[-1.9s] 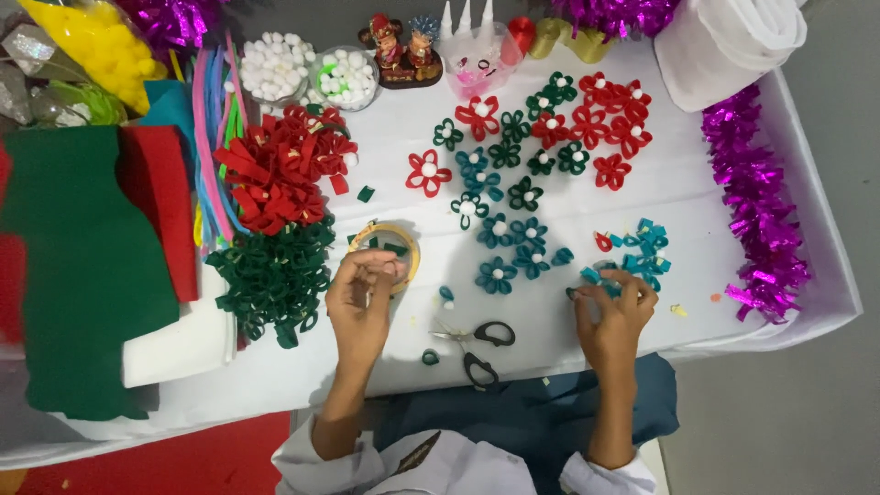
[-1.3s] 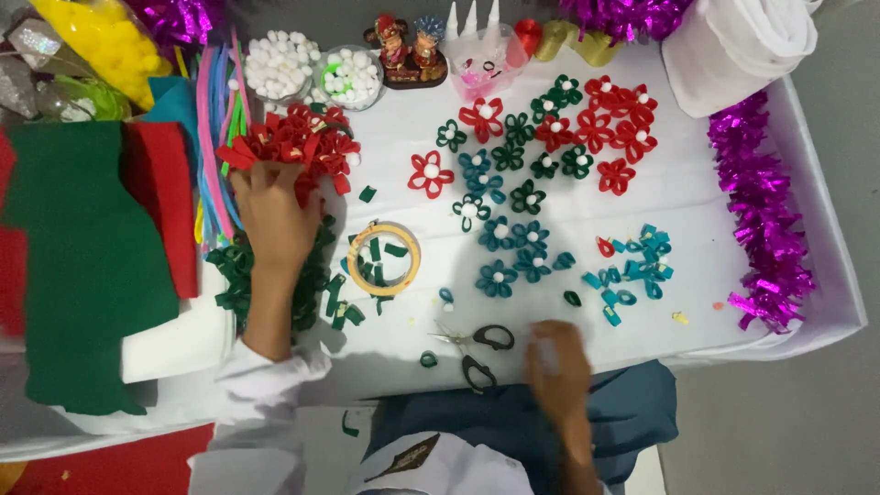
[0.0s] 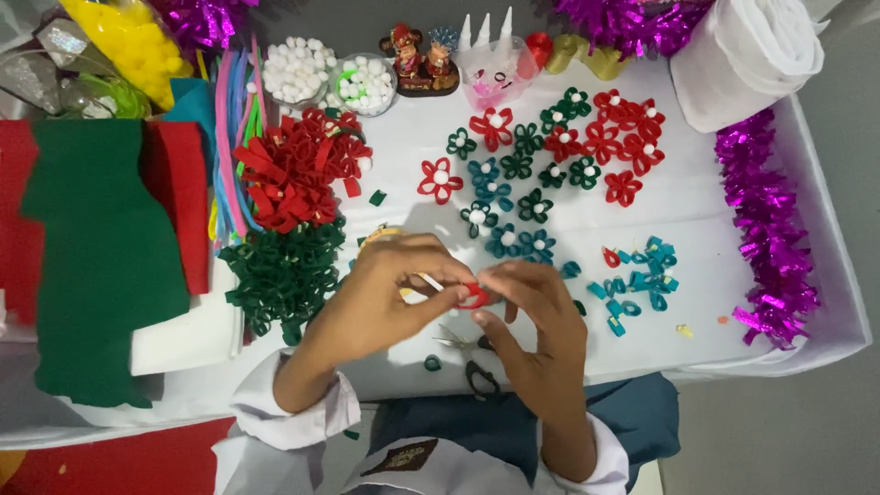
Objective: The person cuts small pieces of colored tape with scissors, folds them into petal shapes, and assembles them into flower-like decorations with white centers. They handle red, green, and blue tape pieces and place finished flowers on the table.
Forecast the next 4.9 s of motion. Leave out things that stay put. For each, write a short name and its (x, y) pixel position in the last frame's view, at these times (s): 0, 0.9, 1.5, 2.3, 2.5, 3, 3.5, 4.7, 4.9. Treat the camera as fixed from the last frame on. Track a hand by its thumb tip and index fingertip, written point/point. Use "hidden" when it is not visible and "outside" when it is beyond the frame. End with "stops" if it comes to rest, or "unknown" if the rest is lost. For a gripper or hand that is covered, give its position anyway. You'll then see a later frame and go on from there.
red felt petal: (472, 294) (501, 313) (609, 266) stops
red felt petal: hidden hidden hidden (358, 184) (395, 222) (431, 288) (463, 294) (605, 273) (601, 266)
left hand: (470, 287)/(480, 285) (466, 314)/(478, 284) (375, 254)/(375, 239) (349, 193)/(362, 178) (382, 233)/(387, 208) (425, 288)/(436, 267) (447, 297)/(455, 273) (298, 226)/(282, 203) (305, 218)/(288, 200)
right hand: (479, 309)/(485, 276) (513, 320)/(514, 315) (604, 283)/(609, 280) (611, 318)/(615, 313) (552, 289)/(547, 280) (465, 282)/(463, 273) (490, 288)/(481, 284) (613, 286)/(627, 288) (632, 295)/(637, 293)

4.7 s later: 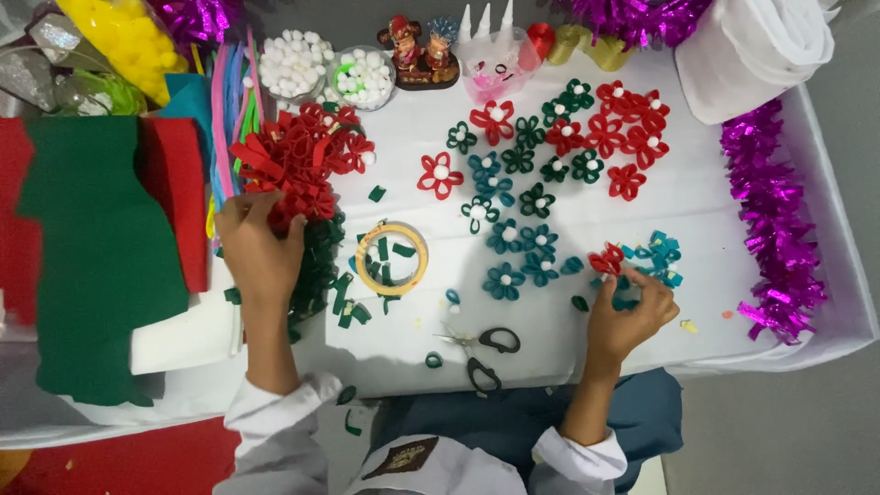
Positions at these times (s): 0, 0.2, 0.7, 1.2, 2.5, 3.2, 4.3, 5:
yellow tape roll: (392, 258) (392, 258) (392, 258) (392, 258) (387, 282) (386, 285) (344, 270) (359, 297)
black-handled scissors: (478, 352) (478, 352) (478, 352) (478, 352) (495, 351) (471, 287) (433, 281) (466, 272)
red felt strip: hidden hidden hidden (429, 275) (431, 296) stops
dark green felt strip: hidden hidden hidden hidden (450, 264) (454, 275) (399, 319) (399, 319)
left hand: (295, 218)/(278, 196) (302, 211)/(284, 193) (257, 149)/(243, 140) (418, 262)/(418, 251) (347, 328)/(406, 247) (346, 345)/(405, 249) (327, 325)/(339, 232) (324, 366)/(357, 263)
right hand: (610, 277)/(624, 279) (629, 285)/(634, 283) (650, 298)/(651, 294) (520, 307)/(517, 298) (465, 394)/(504, 328) (443, 285)/(484, 255) (409, 280)/(434, 255) (445, 307)/(462, 249)

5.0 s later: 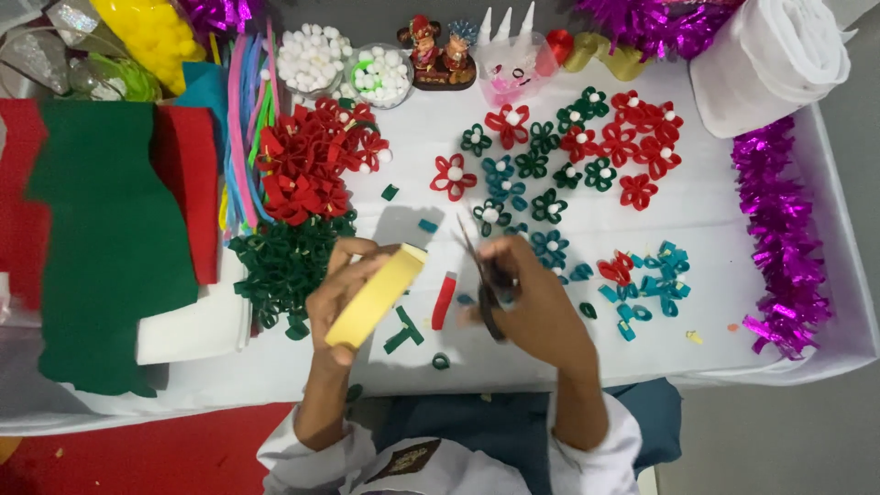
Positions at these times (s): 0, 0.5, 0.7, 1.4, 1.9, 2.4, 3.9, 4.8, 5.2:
yellow tape roll: (375, 298) (409, 331) (413, 337) (342, 239) (445, 307) (368, 255) (402, 292) (409, 294) (409, 294)
black-handled scissors: (484, 278) (499, 335) (506, 341) (543, 318) (574, 328) (573, 330) (563, 337) (516, 356) (525, 336)
small piece of yellow tape: hidden (457, 288) (462, 296) (517, 262) (558, 276) (558, 278) (543, 286) hidden hidden
left hand: (342, 367)/(376, 264) (374, 400)/(422, 302) (380, 405)/(426, 313) (352, 279)/(370, 203) (422, 276)/(462, 285) (342, 230)/(361, 233) (427, 340)/(433, 266) (473, 297)/(478, 297) (436, 271)/(436, 257)
right hand: (462, 312)/(481, 255) (468, 387)/(484, 308) (471, 389)/(484, 317) (499, 335)/(525, 302) (528, 329)/(540, 327) (531, 335)/(547, 319) (521, 345)/(540, 331) (485, 388)/(503, 351) (499, 363)/(507, 320)

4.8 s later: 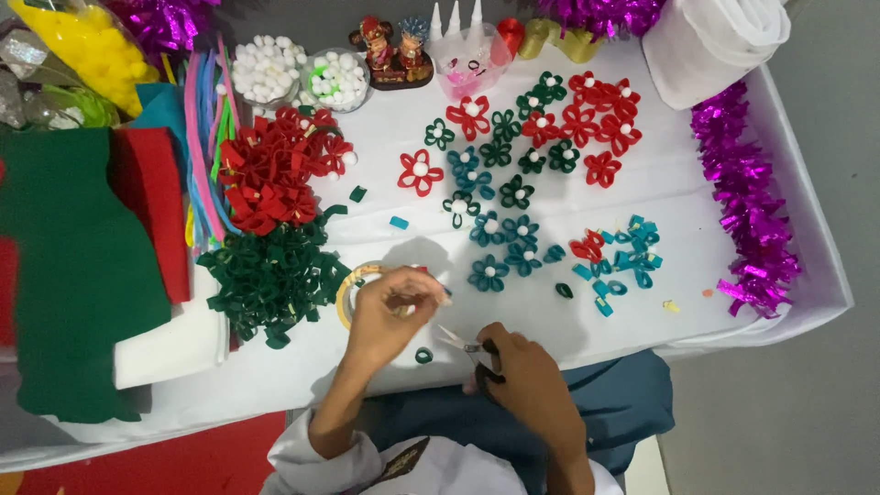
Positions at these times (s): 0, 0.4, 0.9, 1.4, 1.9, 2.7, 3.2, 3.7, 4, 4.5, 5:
black-handled scissors: (476, 352) (484, 331) (476, 333) stops
red felt strip: (419, 299) (419, 299) (421, 288) (437, 282) (444, 275) (442, 284) (421, 276) (436, 295) (425, 305) (410, 309) (406, 311)
small piece of yellow tape: hidden hidden hidden hidden (448, 254) (415, 337) (450, 323) (466, 323) (459, 318) hidden hidden
left hand: (438, 297)/(442, 297) (400, 275)/(399, 262) (382, 269)/(390, 260) (347, 276)/(397, 264) (336, 312)/(414, 267) (409, 338)/(464, 299) (443, 321)/(441, 273) (436, 306)/(443, 297) (437, 310)/(418, 285) (432, 310)/(423, 298) (434, 315)/(424, 301)
right hand: (465, 386)/(480, 347) (478, 360)/(483, 316) (431, 320)/(413, 304) (452, 293)/(450, 286) (459, 281)/(465, 275) (460, 282)/(467, 278) (473, 318)/(459, 321) (484, 325)/(479, 319) (475, 312)/(474, 305) (449, 302)/(457, 296) (443, 307)/(453, 296)

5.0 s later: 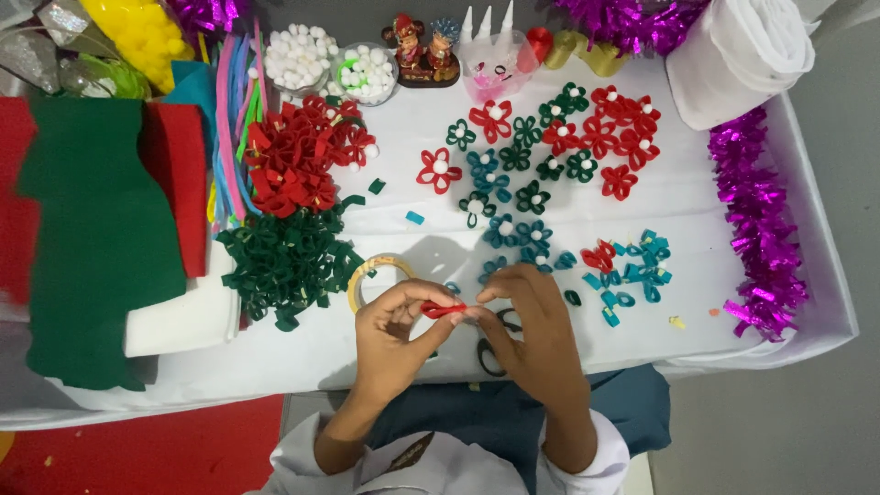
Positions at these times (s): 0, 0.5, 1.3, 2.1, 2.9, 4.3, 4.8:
red felt strip: (443, 309) (439, 310) (447, 305) (453, 288) (447, 301) (598, 248) (585, 248)
left hand: (461, 316)/(453, 302) (459, 317)/(452, 304) (457, 313)/(453, 293) (440, 316)/(429, 258) (450, 303)/(439, 295) (426, 291)/(426, 280) (399, 297)/(401, 292)
right hand: (470, 309)/(481, 299) (467, 307)/(471, 300) (475, 306)/(470, 307) (475, 289)/(474, 288) (471, 295)/(467, 286) (604, 262)/(611, 265) (577, 309)/(575, 306)

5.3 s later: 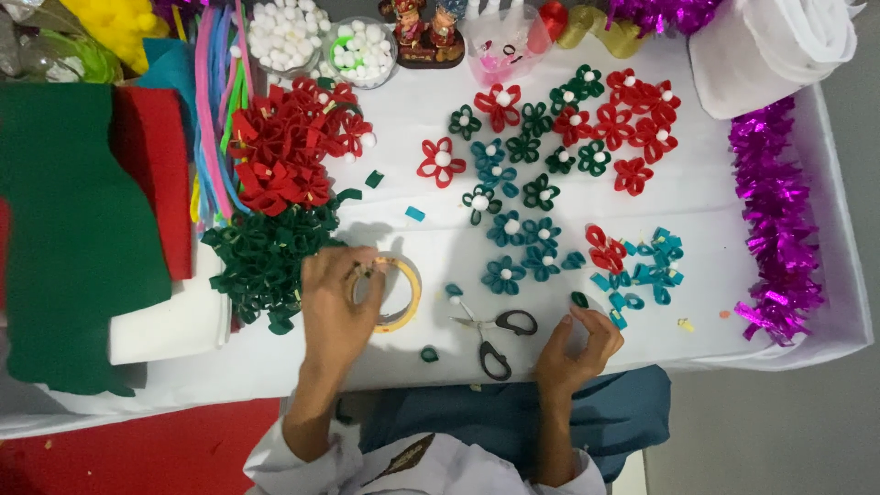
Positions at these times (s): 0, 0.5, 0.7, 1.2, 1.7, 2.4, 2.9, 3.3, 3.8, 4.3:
yellow tape roll: (384, 293) (384, 293) (384, 293) (384, 293) (384, 293) (384, 293) (391, 289) (399, 268) (399, 269) (377, 277)
black-handled scissors: (494, 336) (494, 336) (494, 336) (494, 336) (494, 336) (494, 336) (494, 336) (499, 331) (498, 344) (462, 296)
red felt petal: hidden hidden hidden hidden (312, 197) (452, 250) stops
dark green felt strip: hidden hidden hidden hidden hidden hidden hidden hidden (449, 255) (427, 271)
left hand: (377, 266)/(373, 255) (257, 210)/(237, 189) (258, 198)/(250, 192) (235, 175)/(236, 173) (302, 192)/(301, 190) (434, 242)/(444, 241) (423, 326)/(393, 247) (413, 280)/(382, 225) (335, 242)/(401, 229) (310, 242)/(371, 242)
right hand: (576, 315)/(574, 313) (575, 316)/(572, 313) (577, 317)/(571, 312) (577, 319)/(571, 313) (580, 318)/(576, 314) (578, 316)/(576, 313) (505, 355)/(524, 319) (504, 353)/(520, 323) (469, 361)/(499, 324) (433, 281)/(445, 274)

